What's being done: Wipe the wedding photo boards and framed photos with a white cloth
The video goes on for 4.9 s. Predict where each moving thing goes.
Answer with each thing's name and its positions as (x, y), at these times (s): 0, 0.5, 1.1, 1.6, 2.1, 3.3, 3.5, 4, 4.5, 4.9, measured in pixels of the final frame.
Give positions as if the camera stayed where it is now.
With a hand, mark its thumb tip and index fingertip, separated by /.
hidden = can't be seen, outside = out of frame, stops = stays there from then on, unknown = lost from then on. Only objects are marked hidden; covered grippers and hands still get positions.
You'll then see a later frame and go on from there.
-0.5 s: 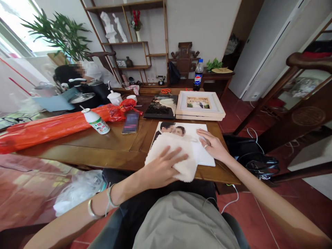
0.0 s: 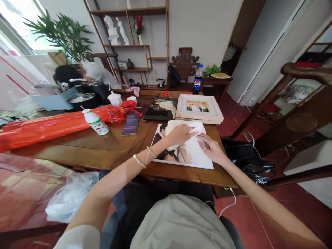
white cloth: (184, 129) (180, 129) (183, 153) (176, 138) (180, 148) (175, 136) (178, 157) (169, 128) (170, 149) (163, 127)
left hand: (197, 132)/(192, 135) (191, 132)/(186, 132) (198, 170)/(197, 165) (195, 150)/(197, 147) (191, 162)/(192, 157) (182, 151)/(185, 150) (179, 178)/(185, 177) (178, 137)/(178, 135) (172, 166)/(178, 165) (168, 136)/(170, 133)

